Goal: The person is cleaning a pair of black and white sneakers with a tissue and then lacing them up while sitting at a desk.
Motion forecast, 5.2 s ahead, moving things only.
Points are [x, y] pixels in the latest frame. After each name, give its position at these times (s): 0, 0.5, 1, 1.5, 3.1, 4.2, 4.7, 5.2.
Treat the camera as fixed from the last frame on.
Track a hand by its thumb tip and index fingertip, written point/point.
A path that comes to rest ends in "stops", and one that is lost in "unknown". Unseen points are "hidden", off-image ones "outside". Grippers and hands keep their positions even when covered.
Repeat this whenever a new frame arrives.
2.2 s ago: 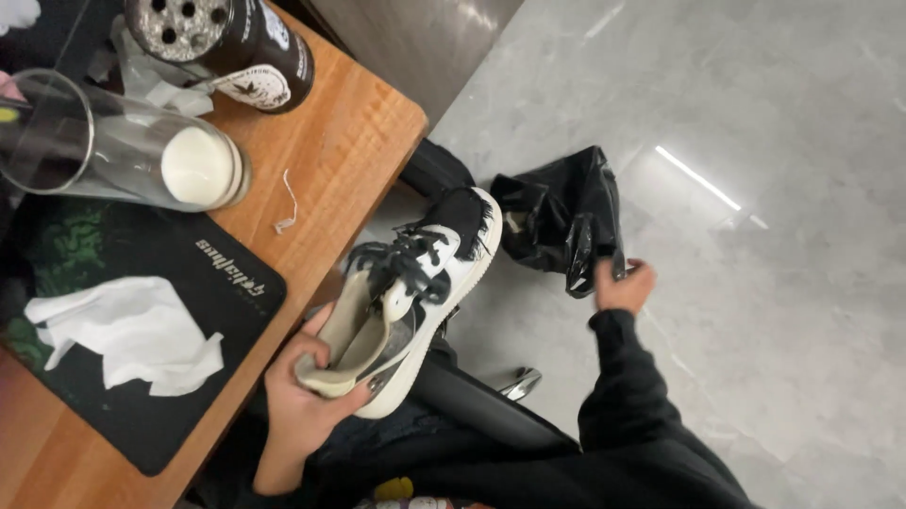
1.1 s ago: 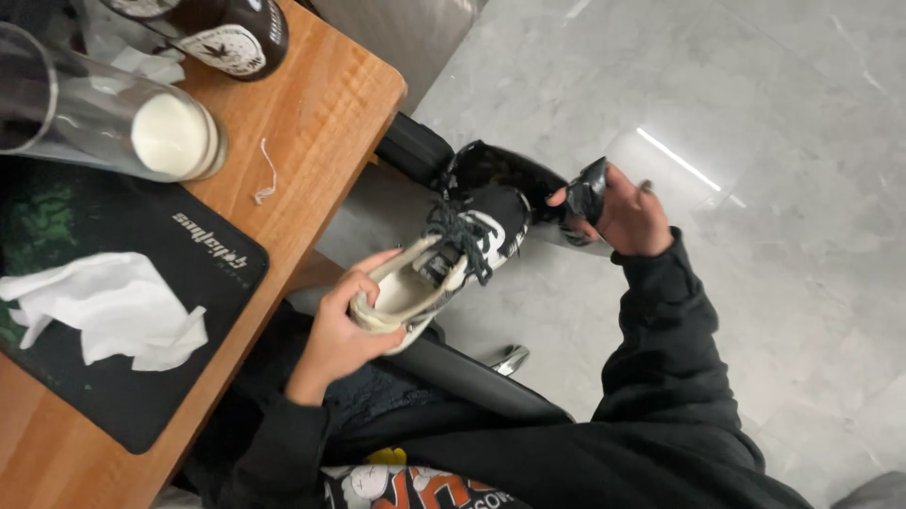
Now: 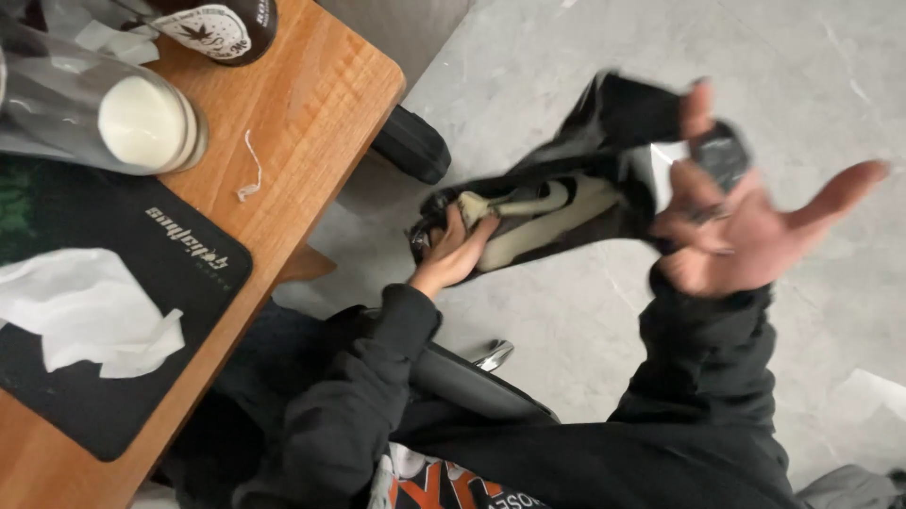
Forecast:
chunky black, grey and cream sneaker with dark laces: [535, 215] [513, 190] [481, 201] hidden hidden hidden hidden hidden
black plastic bag: [595, 156] [567, 171] [542, 198] [515, 197] hidden hidden hidden hidden
left hand: [492, 214]/[451, 200] [438, 231]/[442, 220] [424, 215]/[430, 200] [434, 241]/[437, 194] outside [395, 453]/[366, 476] [353, 444]/[335, 474] [349, 421]/[334, 455]
right hand: [886, 167]/[696, 98] [702, 129]/[660, 143] [639, 179]/[614, 185] [567, 191]/[585, 188] outside unknown

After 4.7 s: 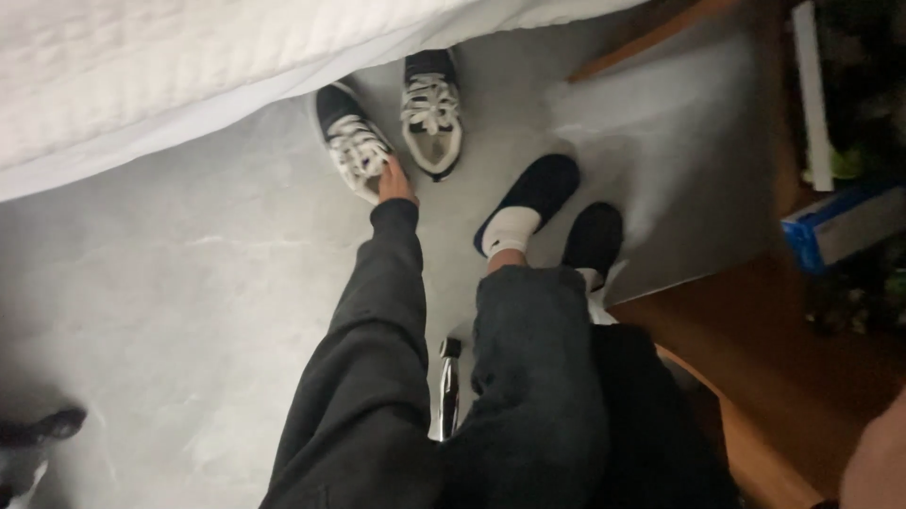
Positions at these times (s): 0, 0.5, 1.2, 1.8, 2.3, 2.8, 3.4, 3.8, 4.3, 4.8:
black sneaker with white stripe and laces: [354, 141] [363, 158] [332, 228] hidden outside outside outside outside outside outside
black sneaker with white stripe and laces: [430, 113] [435, 150] [522, 470] hidden hidden hidden hidden hidden hidden hidden
left hand: [410, 194]/[392, 154] [440, 219]/[419, 182] [392, 308]/[333, 242] unknown

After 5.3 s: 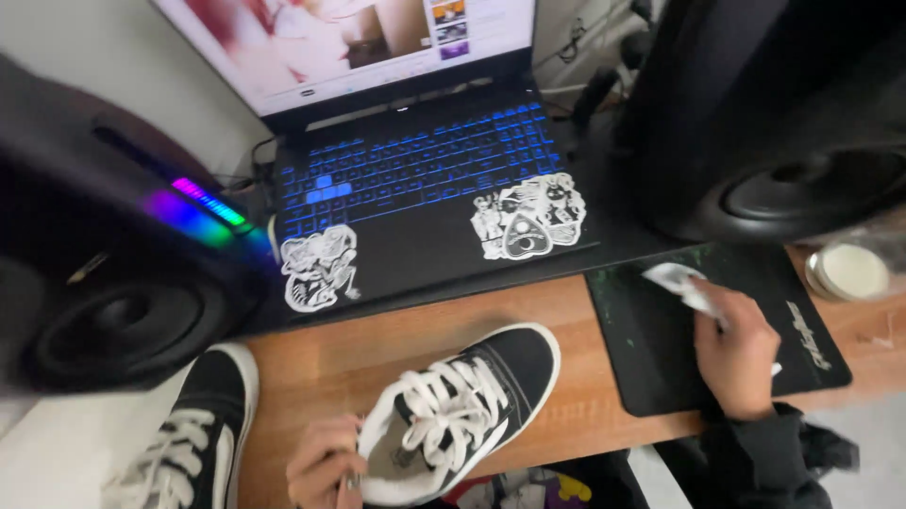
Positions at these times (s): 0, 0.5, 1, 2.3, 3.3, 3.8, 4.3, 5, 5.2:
black sneaker with white stripe and laces: [456, 413] [451, 466] [449, 452] [462, 460] [457, 427] [464, 399] [455, 423] [461, 410] [447, 432]
white tissue: [687, 290] [699, 412] [585, 459] [520, 374] [569, 420] outside [554, 422] outside [509, 473]
left hand: [352, 467]/[367, 467] outside/[358, 480] [420, 505]/[366, 453] [405, 508]/[378, 460] [380, 468]/[370, 430] [376, 433]/[367, 406] [381, 457]/[370, 425] [373, 449]/[369, 422] [382, 461]/[371, 428]
right hand: [709, 308]/[694, 287] [701, 415]/[731, 373] [604, 456]/[613, 422] [573, 379]/[545, 357] [566, 392]/[563, 368] outside [577, 377]/[553, 376] outside [527, 420]/[496, 420]

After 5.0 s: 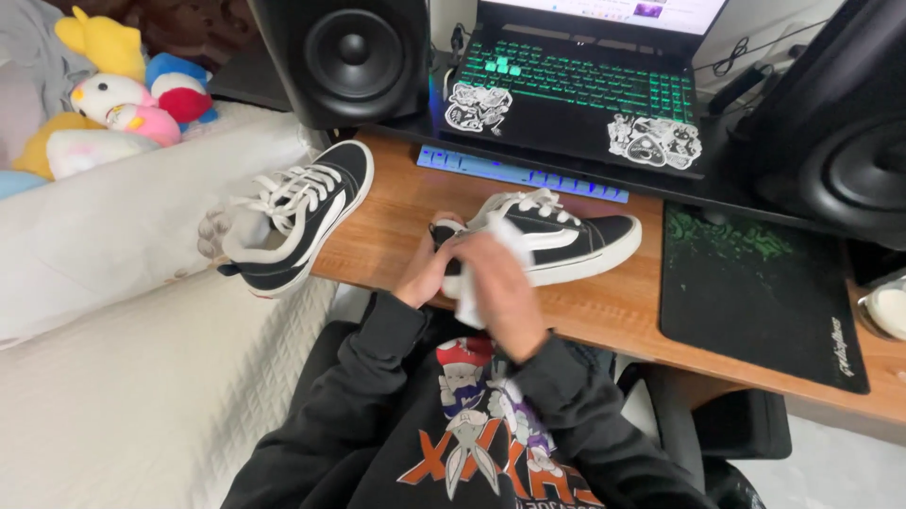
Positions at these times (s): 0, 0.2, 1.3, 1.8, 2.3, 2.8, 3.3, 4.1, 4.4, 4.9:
black sneaker with white stripe and laces: [541, 243] [525, 250] [540, 249] [527, 254] [539, 249] [529, 254] [538, 254] [542, 254] [533, 263] [534, 275]
white tissue: [495, 257] [585, 258] [507, 254] [619, 245] [488, 264] [583, 253] [550, 242] [509, 244] [626, 255] [605, 243]
left hand: [463, 238]/[465, 224] [470, 243]/[466, 226] [467, 241]/[467, 227] [471, 248]/[469, 230] [455, 237]/[466, 227] [458, 241]/[466, 232] [452, 232]/[468, 231] [459, 239]/[466, 228] [482, 274]/[468, 236] [483, 306]/[473, 252]
right hand: [481, 267]/[461, 250] [604, 246]/[592, 219] [514, 255]/[491, 235] [637, 236]/[638, 216] [474, 283]/[456, 272] [598, 248]/[586, 228] [530, 262]/[513, 249] [516, 276]/[502, 267] [642, 251]/[640, 235] [616, 229]/[606, 217]

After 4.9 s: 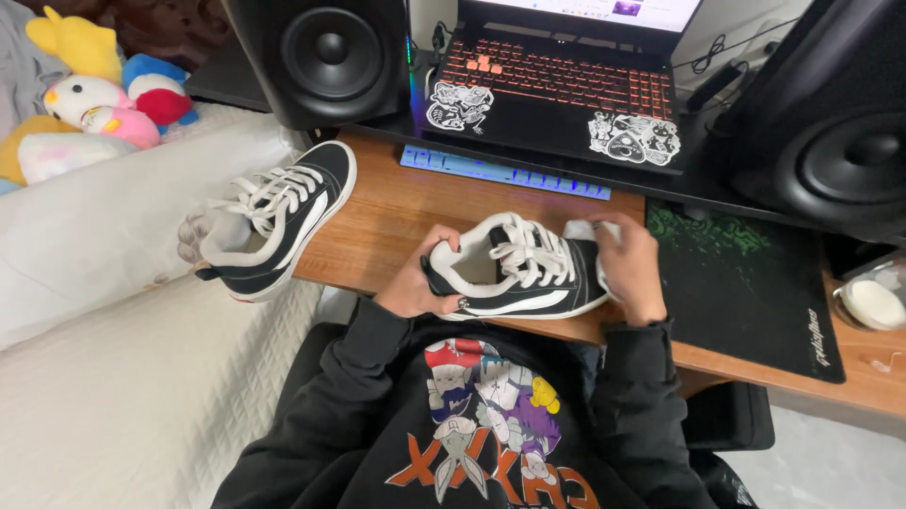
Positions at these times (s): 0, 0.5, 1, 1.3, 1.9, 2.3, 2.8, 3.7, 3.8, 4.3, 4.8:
black sneaker with white stripe and laces: [517, 271] [496, 269] [502, 267] [502, 270] [502, 272] [506, 270] [504, 272] [506, 268] [506, 266] [505, 264] [507, 258]
white tissue: [587, 238] [566, 249] [589, 302] [553, 243] [599, 250] [571, 264] [611, 261] [562, 283] [554, 287] [555, 277] [522, 283]
left hand: [467, 303]/[456, 250] [438, 288]/[430, 238] [439, 290]/[431, 239] [438, 289]/[432, 242] [438, 289]/[430, 240] [440, 289]/[433, 241] [438, 289]/[433, 240] [444, 281]/[437, 239] [446, 276]/[439, 240] [440, 256]/[438, 236] [436, 246]/[435, 235]
right hand: [598, 224]/[588, 212] [561, 235]/[565, 237] [616, 257]/[607, 247] [549, 225]/[547, 235] [609, 264]/[602, 244] [550, 317]/[560, 279] [607, 284]/[595, 255] [531, 300]/[527, 273] [519, 313]/[507, 290] [494, 308]/[503, 264] [503, 300]/[510, 269]

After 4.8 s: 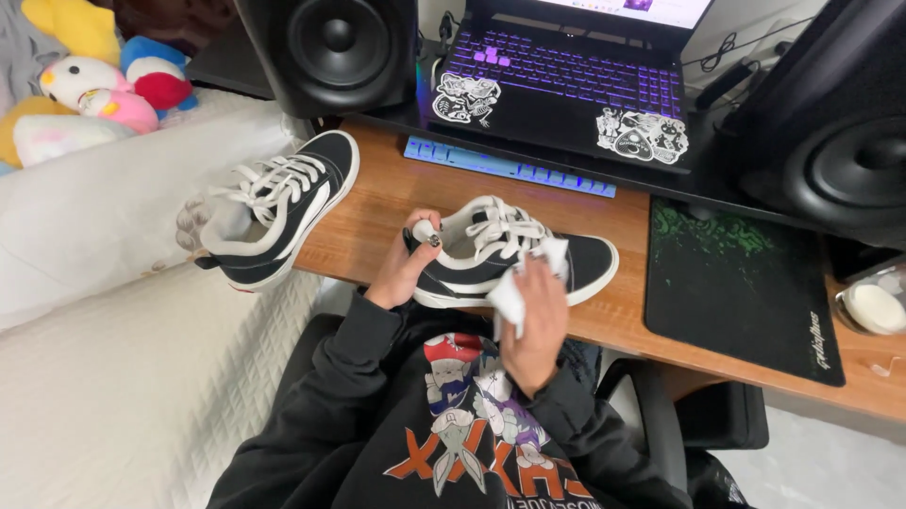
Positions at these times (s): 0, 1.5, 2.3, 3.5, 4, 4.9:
black sneaker with white stripe and laces: [512, 254] [513, 239] [504, 242] [517, 273] [519, 274] [512, 245]
white tissue: [527, 280] [433, 270] [612, 227] [601, 230] [612, 269] [474, 301]
left hand: [440, 240]/[439, 229] [431, 211]/[435, 214] [439, 211]/[441, 217] [461, 275]/[447, 247] [459, 269]/[445, 247] [437, 224]/[437, 229]
right hand: [506, 297]/[514, 265] [417, 305]/[407, 275] [604, 230]/[607, 215] [598, 226]/[605, 249] [596, 287]/[604, 256] [469, 338]/[457, 308]

